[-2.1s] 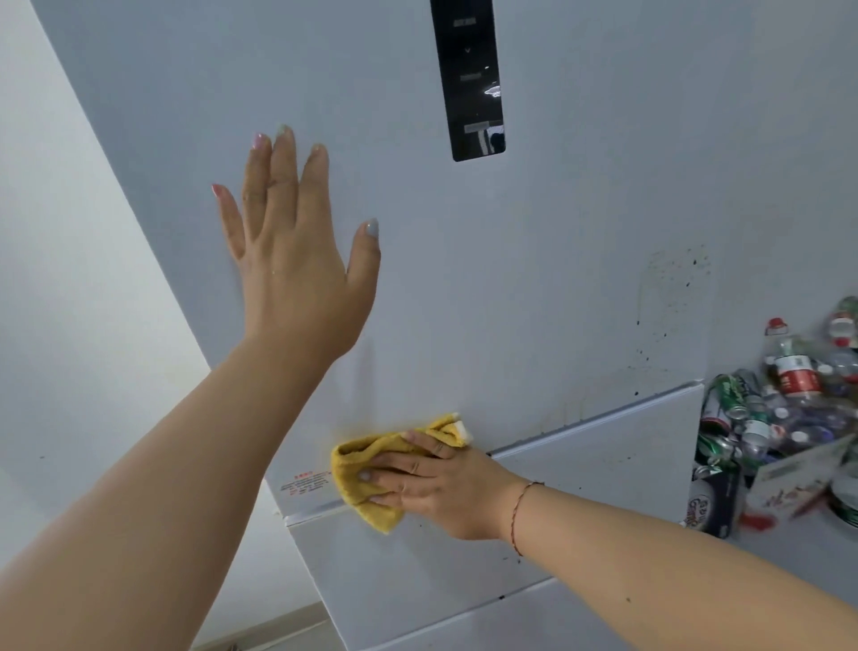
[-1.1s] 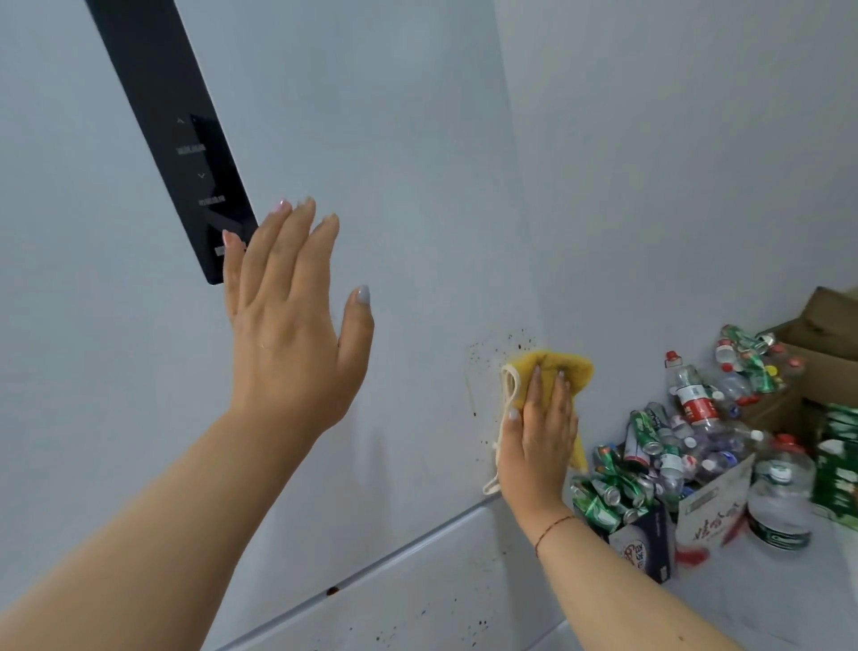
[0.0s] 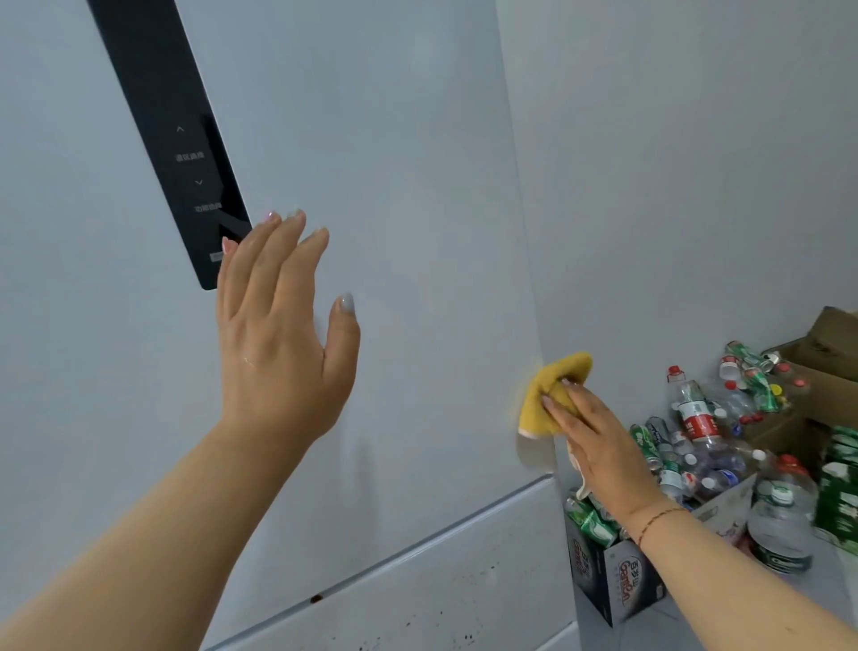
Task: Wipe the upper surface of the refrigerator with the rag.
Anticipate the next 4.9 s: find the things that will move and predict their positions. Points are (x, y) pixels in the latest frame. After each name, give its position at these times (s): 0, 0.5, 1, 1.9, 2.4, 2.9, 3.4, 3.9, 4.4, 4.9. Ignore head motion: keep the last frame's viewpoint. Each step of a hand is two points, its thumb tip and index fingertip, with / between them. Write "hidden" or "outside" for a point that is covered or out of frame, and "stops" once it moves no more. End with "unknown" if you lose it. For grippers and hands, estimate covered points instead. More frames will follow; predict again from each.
yellow rag with white trim: (554, 393) (456, 462) (280, 517) (168, 440) (354, 237) (481, 65) outside outside outside outside
left hand: (332, 288)/(311, 234) (366, 412)/(379, 447) (191, 437)/(205, 494) outside/(66, 435) (258, 182)/(281, 169) (180, 191)/(215, 187) (98, 105)/(123, 98) outside outside outside
right hand: (567, 430)/(548, 381) (553, 403)/(444, 375) (361, 416)/(307, 434) (332, 382)/(260, 388) (376, 208)/(371, 158) (385, 36)/outside outside outside outside outside

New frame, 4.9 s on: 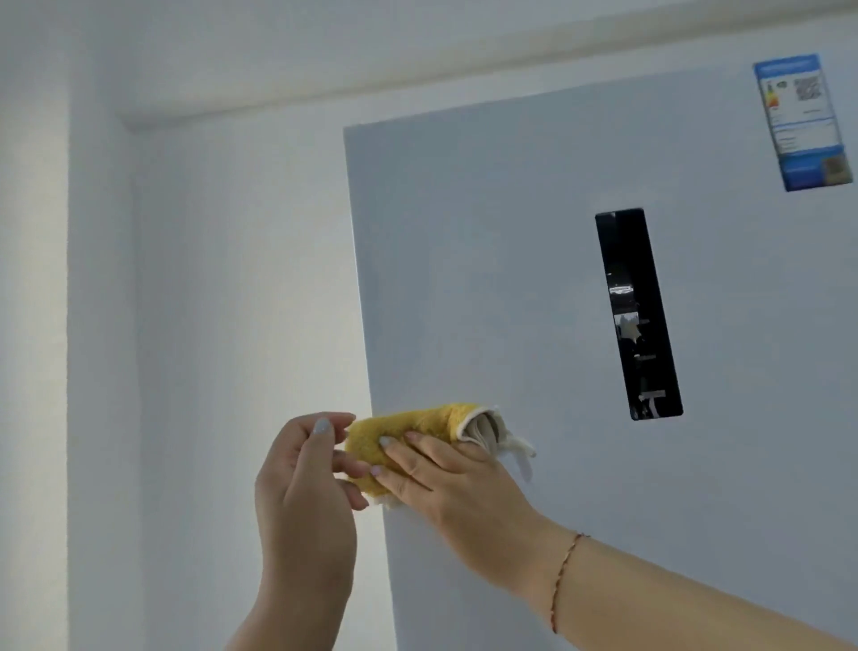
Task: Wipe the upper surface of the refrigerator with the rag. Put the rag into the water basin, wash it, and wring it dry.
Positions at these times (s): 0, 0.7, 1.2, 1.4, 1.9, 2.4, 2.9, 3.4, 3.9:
yellow rag with white trim: (422, 443) outside outside outside outside outside hidden hidden hidden
left hand: (316, 425)/(353, 424) (413, 574)/(450, 571) outside outside outside outside unknown
right hand: (427, 492)/(382, 470) outside outside outside outside outside outside unknown

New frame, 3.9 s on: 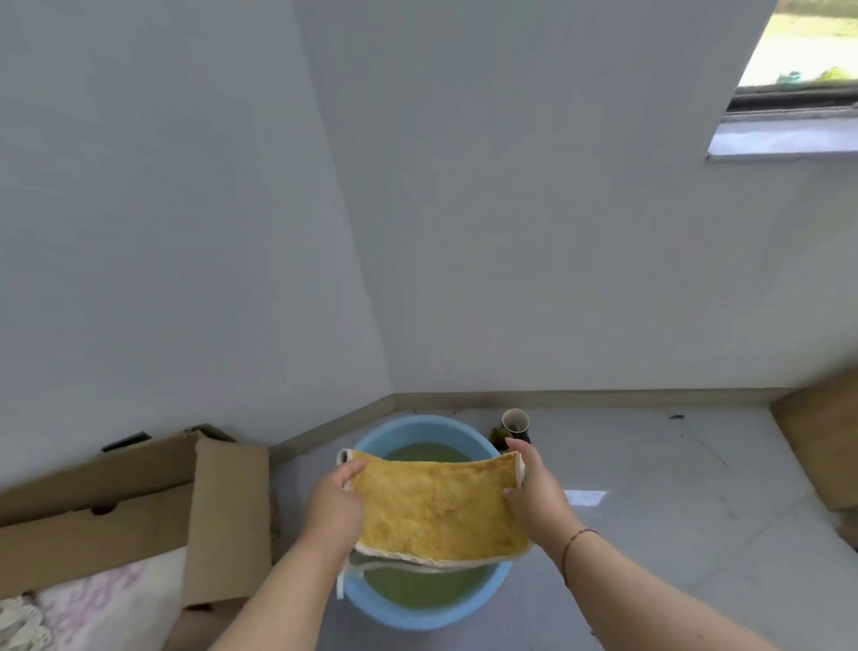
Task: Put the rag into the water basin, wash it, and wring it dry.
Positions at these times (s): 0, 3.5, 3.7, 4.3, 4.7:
yellow rag with white trim: (434, 510) (407, 516) (418, 512) (426, 501) (432, 501)
right hand: (514, 487)/(507, 442) (402, 488)/(413, 506) (433, 481)/(449, 501) (418, 508)/(426, 495) (428, 518)/(417, 507)

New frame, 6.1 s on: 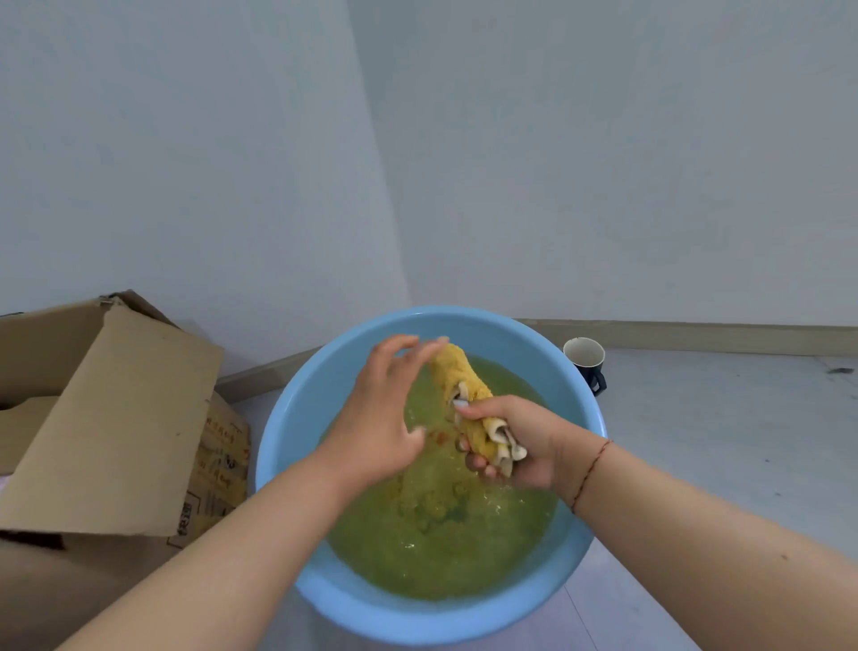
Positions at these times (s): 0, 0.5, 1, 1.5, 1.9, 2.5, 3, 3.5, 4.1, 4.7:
yellow rag with white trim: (472, 405) (469, 445) (451, 411) (436, 365) (442, 406) (446, 429) (423, 352) (442, 418) (453, 437) (437, 370)
left hand: (421, 425)/(444, 341) (442, 461)/(447, 466) (429, 375)/(428, 390) (427, 302)/(460, 303) (468, 359)/(446, 370) (430, 360)/(440, 399) (394, 248)/(472, 253) (476, 338)/(463, 379) (438, 395)/(447, 395) (433, 344)/(432, 353)
right hand: (444, 421)/(452, 430) (478, 450)/(473, 439) (434, 435)/(455, 431) unknown

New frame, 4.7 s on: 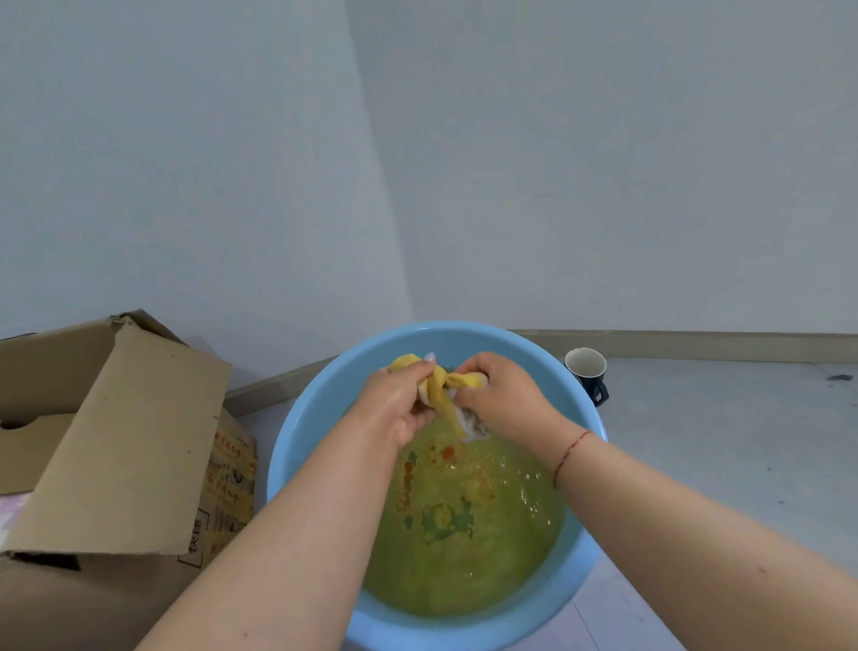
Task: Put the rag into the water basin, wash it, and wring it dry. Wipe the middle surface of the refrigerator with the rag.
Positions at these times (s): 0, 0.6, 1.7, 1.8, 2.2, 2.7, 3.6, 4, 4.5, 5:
yellow rag with white trim: (442, 387) (506, 189) hidden hidden hidden hidden hidden hidden hidden hidden
left hand: (438, 361)/(437, 370) (455, 253)/(493, 204) unknown
right hand: (449, 392)/(458, 382) (567, 105)/(573, 117) unknown

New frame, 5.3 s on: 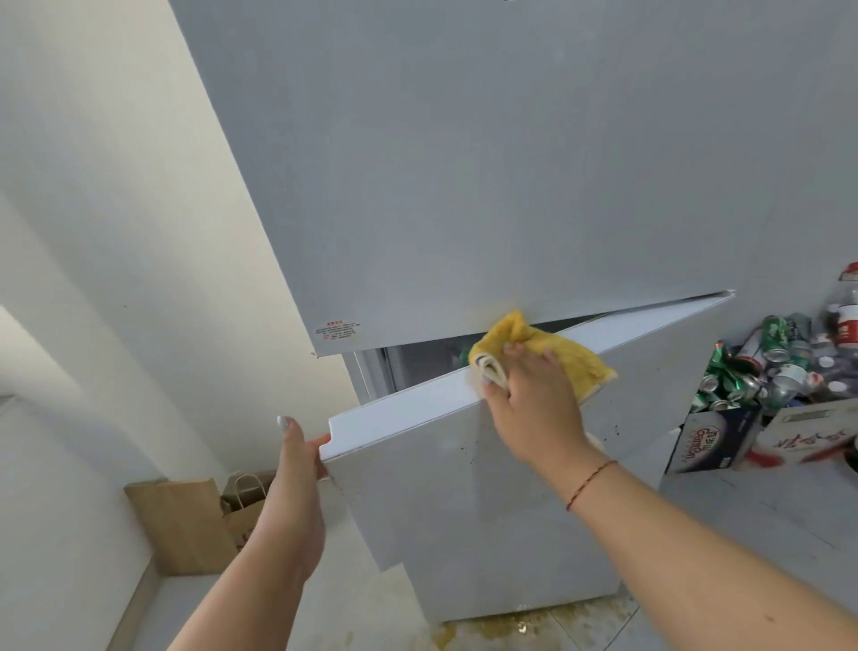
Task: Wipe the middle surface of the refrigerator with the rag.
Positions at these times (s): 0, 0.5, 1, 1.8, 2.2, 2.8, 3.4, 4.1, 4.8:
yellow rag with white trim: (539, 356) (357, 395) (361, 381) (380, 447) (385, 386) (357, 409) (439, 439) (507, 379) (527, 369)
middle refrigerator door: (523, 436) (530, 412) (521, 387) (515, 391) stops
left hand: (283, 416)/(350, 428) (260, 396)/(337, 413) (269, 354)/(338, 374) (284, 406)/(320, 412) (287, 401)/(318, 409) (285, 419)/(313, 425) (332, 430)/(348, 436) (387, 371)/(403, 386) (430, 359)/(444, 371)
right hand: (490, 374)/(491, 373) (309, 434)/(315, 407) (361, 415)/(335, 387) (380, 486)/(352, 466) (385, 406)/(354, 392) (371, 429)/(338, 413) (455, 468)/(418, 449) (485, 385)/(517, 360) (500, 363)/(538, 339)

